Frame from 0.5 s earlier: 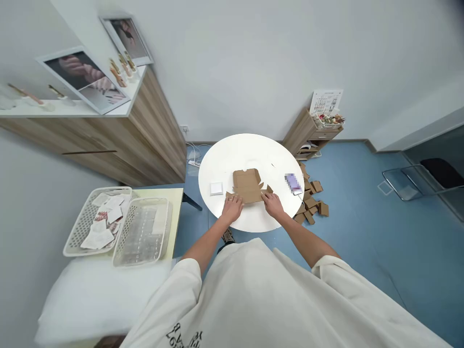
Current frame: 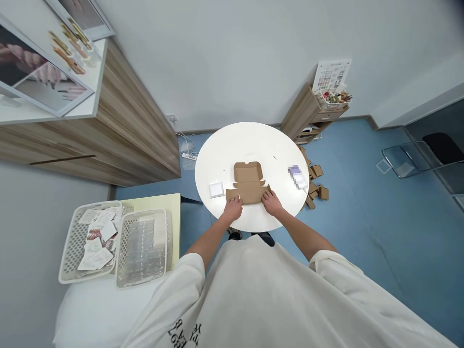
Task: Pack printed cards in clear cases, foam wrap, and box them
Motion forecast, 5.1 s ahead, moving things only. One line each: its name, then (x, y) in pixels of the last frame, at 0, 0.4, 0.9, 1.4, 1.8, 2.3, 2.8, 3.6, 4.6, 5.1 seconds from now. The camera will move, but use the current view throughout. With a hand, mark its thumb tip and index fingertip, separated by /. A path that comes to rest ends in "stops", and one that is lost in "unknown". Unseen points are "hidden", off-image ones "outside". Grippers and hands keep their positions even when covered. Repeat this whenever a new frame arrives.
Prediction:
left hand: (241, 208)/(242, 201) (244, 202)/(246, 197) (248, 197)/(250, 188) (249, 196)/(251, 185) (249, 197)/(251, 188) (236, 197)/(234, 184) (241, 196)/(242, 186) (242, 199)/(243, 194) (246, 196)/(248, 184) (245, 196)/(248, 185)
right hand: (266, 204)/(261, 198) (265, 200)/(260, 200) (261, 177)/(260, 174) (265, 171)/(261, 174) (255, 192)/(254, 179) (256, 194)/(253, 178) (256, 194)/(254, 178) (257, 196)/(254, 178) (271, 193)/(272, 180) (269, 188)/(268, 177)

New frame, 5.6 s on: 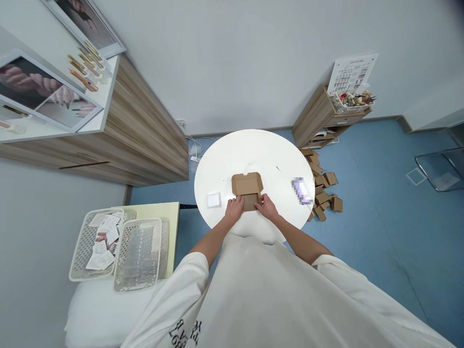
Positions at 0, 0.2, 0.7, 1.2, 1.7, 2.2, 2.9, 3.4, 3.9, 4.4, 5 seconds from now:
white foam-wrapped card case: (214, 199) (214, 199) (214, 199) (214, 199) (214, 199) (215, 200) (250, 201) (249, 201) (249, 202) (249, 202) hidden
left hand: (241, 210)/(245, 198) (241, 211)/(245, 199) (240, 210)/(244, 200) (241, 211)/(243, 201) (217, 200)/(210, 195) (215, 200)/(210, 200) (247, 205)/(246, 205) (249, 209)/(252, 205) (242, 205)/(246, 202) (230, 183)/(234, 186) (235, 189)/(238, 192)
right hand: (258, 204)/(259, 198) (257, 207)/(258, 201) (256, 210)/(259, 205) (259, 209)/(254, 194) (259, 208)/(255, 194) (259, 208)/(254, 194) (259, 208)/(255, 195) (259, 209)/(255, 195) (262, 202)/(260, 193) (267, 181)/(262, 182) (263, 186)/(257, 190)

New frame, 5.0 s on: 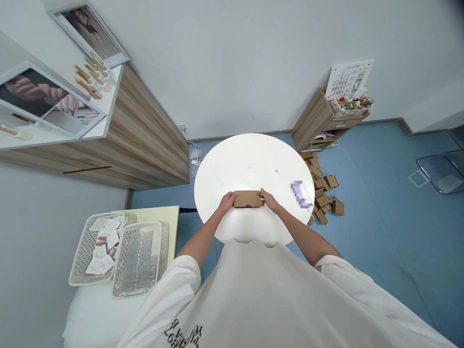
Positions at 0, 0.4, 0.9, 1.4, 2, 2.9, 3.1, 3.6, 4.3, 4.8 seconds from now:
brown cardboard mailer box: (248, 199) (247, 202) (246, 198) (246, 199) (246, 199) (246, 203) (247, 209) (245, 213) (273, 211) (328, 209)
left hand: (235, 193)/(237, 195) (236, 212)/(235, 202) (236, 207)/(231, 193) (234, 201)/(234, 197) (234, 202)/(235, 194) (236, 204)/(231, 196) (237, 214)/(232, 205) (237, 224)/(232, 211) (262, 226)/(260, 209) (319, 224)/(315, 207)
right hand: (262, 189)/(256, 193) (259, 210)/(258, 201) (259, 207)/(259, 193) (260, 201)/(258, 194) (258, 201)/(256, 192) (260, 201)/(261, 195) (260, 211)/(261, 205) (253, 222)/(254, 217) (284, 223)/(284, 215) (337, 221)/(337, 214)

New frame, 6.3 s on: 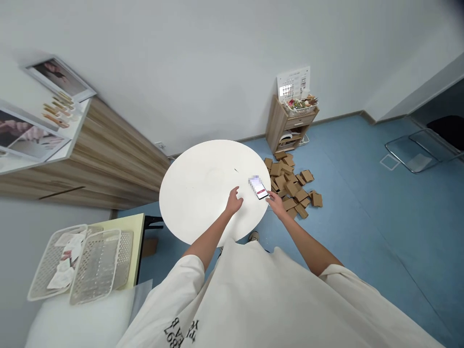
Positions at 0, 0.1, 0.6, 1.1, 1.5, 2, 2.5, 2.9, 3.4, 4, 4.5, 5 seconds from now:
small clear plastic case: hidden hidden hidden hidden hidden hidden (104, 268) (119, 241) (184, 214) (206, 213) stops
left hand: (242, 200)/(239, 187) (239, 201)/(236, 189) (212, 209)/(208, 200) (150, 237)/(149, 227) (105, 270)/(105, 259) (89, 292)/(92, 274) (84, 287)/(83, 272) (98, 253)/(98, 244) (173, 222)/(174, 217) (200, 219)/(199, 213) (198, 215)/(200, 210) (199, 225)/(202, 217)
right hand: (266, 199)/(266, 191) (262, 199)/(262, 192) (233, 204)/(232, 197) (169, 228)/(171, 220) (123, 255)/(122, 250) (99, 274)/(103, 270) (97, 268)/(104, 264) (109, 243)/(114, 241) (183, 217)/(185, 212) (210, 215)/(212, 213) (208, 209)/(208, 208) (210, 217)/(209, 213)

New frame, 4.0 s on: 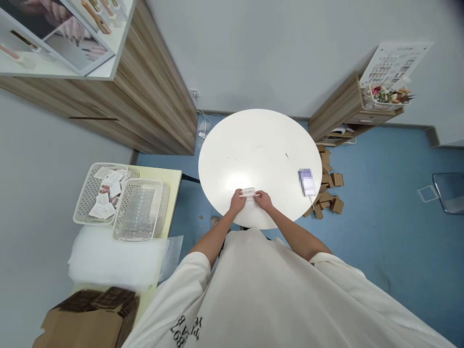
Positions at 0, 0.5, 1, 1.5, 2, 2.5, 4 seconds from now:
small clear plastic case: (248, 192) (249, 191) (248, 192) (233, 182) (222, 174) stops
left hand: (245, 198)/(243, 191) (244, 194)/(246, 189) (243, 203)/(245, 196) (229, 200)/(231, 188) (214, 193)/(217, 183) (218, 214)/(219, 199) (143, 280)/(140, 264)
right hand: (255, 197)/(255, 195) (256, 191)/(253, 189) (256, 200)/(253, 194) (235, 199)/(235, 186) (222, 193)/(226, 180) (235, 213)/(236, 202) (158, 276)/(157, 267)

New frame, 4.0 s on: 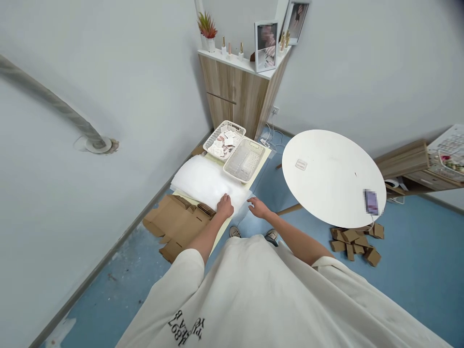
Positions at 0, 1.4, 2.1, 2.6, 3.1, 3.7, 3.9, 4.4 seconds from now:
thin white foam sheet: hidden hidden (220, 186) (215, 189) (247, 193) (297, 184) (308, 182) (320, 176)
left hand: (231, 207)/(230, 196) (231, 200)/(230, 197) (231, 199)/(230, 195) (230, 196)/(230, 197) (256, 196)/(259, 195) (299, 186)/(297, 176) (309, 185)/(306, 176) (316, 191)/(313, 184)
right hand: (250, 206)/(247, 201) (242, 208)/(239, 204) (248, 207)/(246, 203) (236, 199)/(234, 196) (273, 187)/(269, 182) (322, 180)/(317, 174) (331, 180)/(326, 175) (337, 188)/(336, 184)

